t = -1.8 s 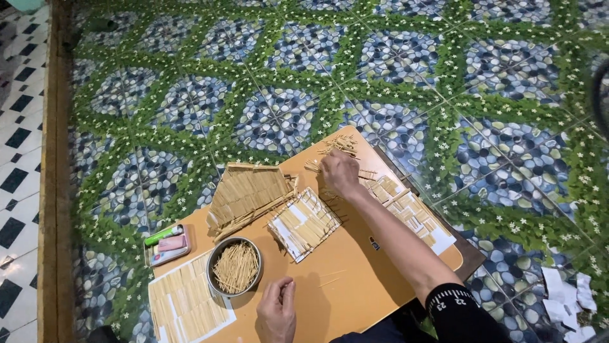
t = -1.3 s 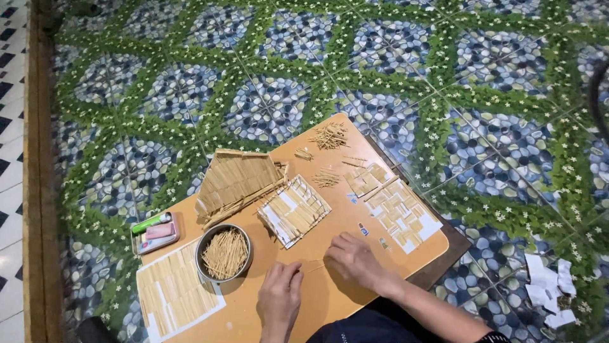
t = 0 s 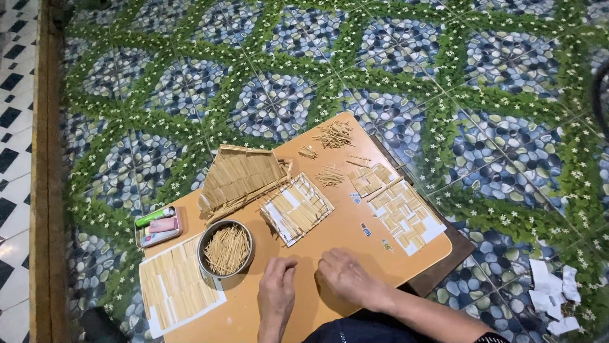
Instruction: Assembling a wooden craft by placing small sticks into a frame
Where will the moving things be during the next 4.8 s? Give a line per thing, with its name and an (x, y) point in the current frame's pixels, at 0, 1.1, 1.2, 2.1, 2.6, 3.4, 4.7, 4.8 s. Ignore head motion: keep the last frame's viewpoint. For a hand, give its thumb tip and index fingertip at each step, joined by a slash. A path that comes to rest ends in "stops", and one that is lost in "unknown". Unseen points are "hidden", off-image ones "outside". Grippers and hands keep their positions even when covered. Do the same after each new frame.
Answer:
thin wooden stick: (319, 260) (319, 260) (319, 261) (317, 270) (298, 254) (296, 234) stops
left hand: (291, 268)/(297, 265) (299, 266)/(299, 259) (311, 264)/(309, 253) (311, 268)/(310, 273) (286, 254)/(282, 241) (290, 246)/(286, 236) (290, 242)/(293, 227) (290, 242)/(295, 226)
right hand: (322, 268)/(328, 274) (322, 187)/(326, 197) (326, 243)/(331, 248) (328, 264)/(332, 270) (315, 238)/(320, 245) (301, 234)/(298, 226) (311, 220)/(306, 231) (310, 220)/(305, 230)

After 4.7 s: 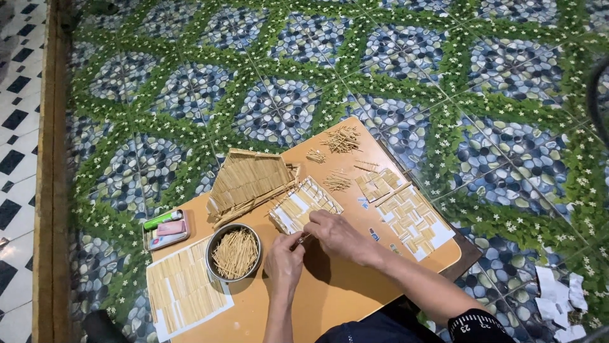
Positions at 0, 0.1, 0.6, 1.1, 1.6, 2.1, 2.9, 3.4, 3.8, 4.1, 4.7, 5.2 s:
thin wooden stick: (304, 238) (304, 238) hidden hidden hidden hidden hidden hidden hidden hidden (318, 255) (320, 245)
left hand: (298, 246)/(301, 231) (298, 246)/(303, 230) (297, 244)/(305, 235) (292, 250)/(304, 238) (298, 241)/(306, 237) (299, 247)/(304, 240) (310, 242)/(306, 240) (295, 252)/(301, 248) (306, 246)/(295, 242) (303, 245)/(304, 244) stops
right hand: (320, 224)/(315, 235) (318, 224)/(314, 234) (319, 225)/(316, 237) (311, 229)/(316, 238) (320, 226)/(315, 235) (317, 229)/(309, 230) (315, 225)/(304, 227) (319, 224)/(302, 226) (306, 240)/(299, 233) (310, 237)/(303, 234) (337, 245)/(335, 252) (335, 245)/(328, 245)

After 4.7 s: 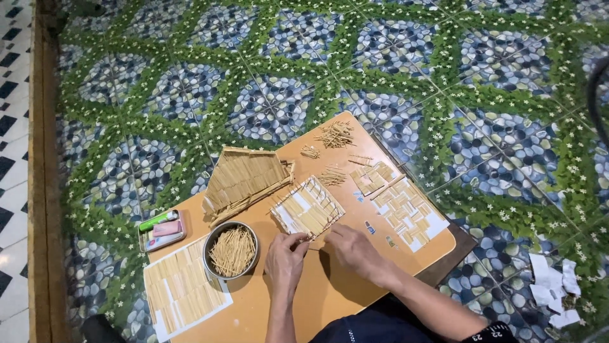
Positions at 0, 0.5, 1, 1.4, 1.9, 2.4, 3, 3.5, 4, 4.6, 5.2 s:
thin wooden stick: (315, 250) (317, 240) (313, 237) (315, 237) (314, 237) (312, 238) hidden hidden hidden hidden hidden
left hand: (307, 242)/(306, 237) (305, 241)/(304, 240) (303, 241)/(304, 239) (303, 241)/(305, 240) (302, 241)/(304, 239) (302, 241)/(303, 239) (301, 241)/(303, 239) (302, 241)/(303, 239) (301, 241)/(301, 245) (296, 248)/(295, 241) (293, 245)/(296, 246)
right hand: (334, 239)/(332, 246) (332, 239)/(324, 239) (326, 230)/(322, 234) (333, 228)/(324, 232) (334, 225)/(325, 231) (331, 216)/(328, 231) (331, 222)/(331, 234) (332, 224)/(329, 232) (329, 226)/(330, 235) (319, 223)/(315, 231) (317, 229)/(307, 224)

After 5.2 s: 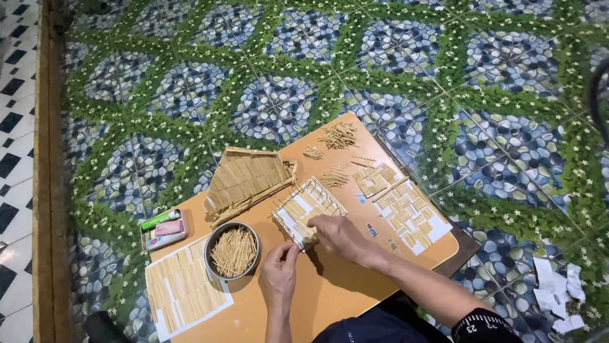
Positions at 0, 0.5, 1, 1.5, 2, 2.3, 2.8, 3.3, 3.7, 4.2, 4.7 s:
left hand: (294, 246)/(297, 247) (296, 249)/(301, 251) (297, 249)/(300, 260) (299, 246)/(299, 252) (299, 248)/(299, 241) (306, 245)/(306, 244) (305, 246)/(304, 245) (300, 248)/(299, 243) stops
right hand: (318, 231)/(309, 226) (320, 231)/(311, 229) (324, 231)/(317, 236) (322, 235)/(321, 238) (320, 232)/(315, 231) (317, 233)/(317, 236) (321, 234)/(320, 238) (323, 235)/(316, 233) (321, 236)/(319, 241) (324, 239)/(312, 246) (318, 239)/(311, 245)

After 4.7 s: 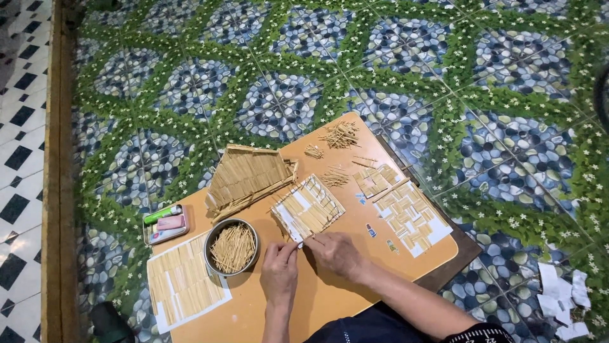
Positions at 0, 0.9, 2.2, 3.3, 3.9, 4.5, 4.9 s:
thin wooden stick: hidden hidden hidden (210, 241) (310, 272) (308, 246) (306, 244)
left hand: (295, 248)/(295, 244) (294, 250)/(296, 244) (227, 239)/(220, 236) (206, 248)/(202, 242) (305, 275)/(303, 275) (295, 259)/(287, 245) (299, 246)/(296, 236)
right hand: (315, 238)/(309, 243) (314, 238)/(313, 247) (319, 243)/(310, 246) (316, 243)/(308, 245) (316, 269)/(312, 264) (320, 246)/(321, 247) (316, 243)/(316, 249)

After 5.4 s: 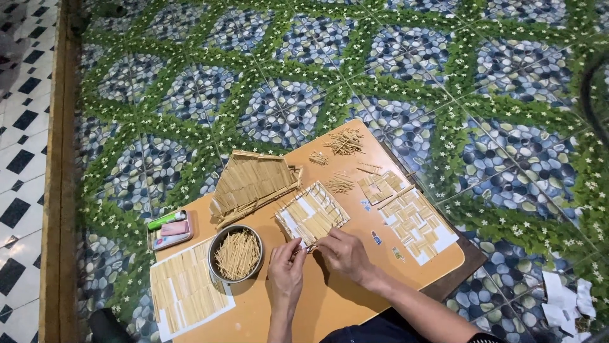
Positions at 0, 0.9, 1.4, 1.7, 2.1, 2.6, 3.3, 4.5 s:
right hand: (318, 244)/(320, 246) (329, 234)/(325, 244) (327, 234)/(326, 245) (325, 233)/(324, 244) (326, 233)/(324, 242) (328, 232)/(324, 243) (324, 235)/(324, 245) (326, 242)/(305, 247)

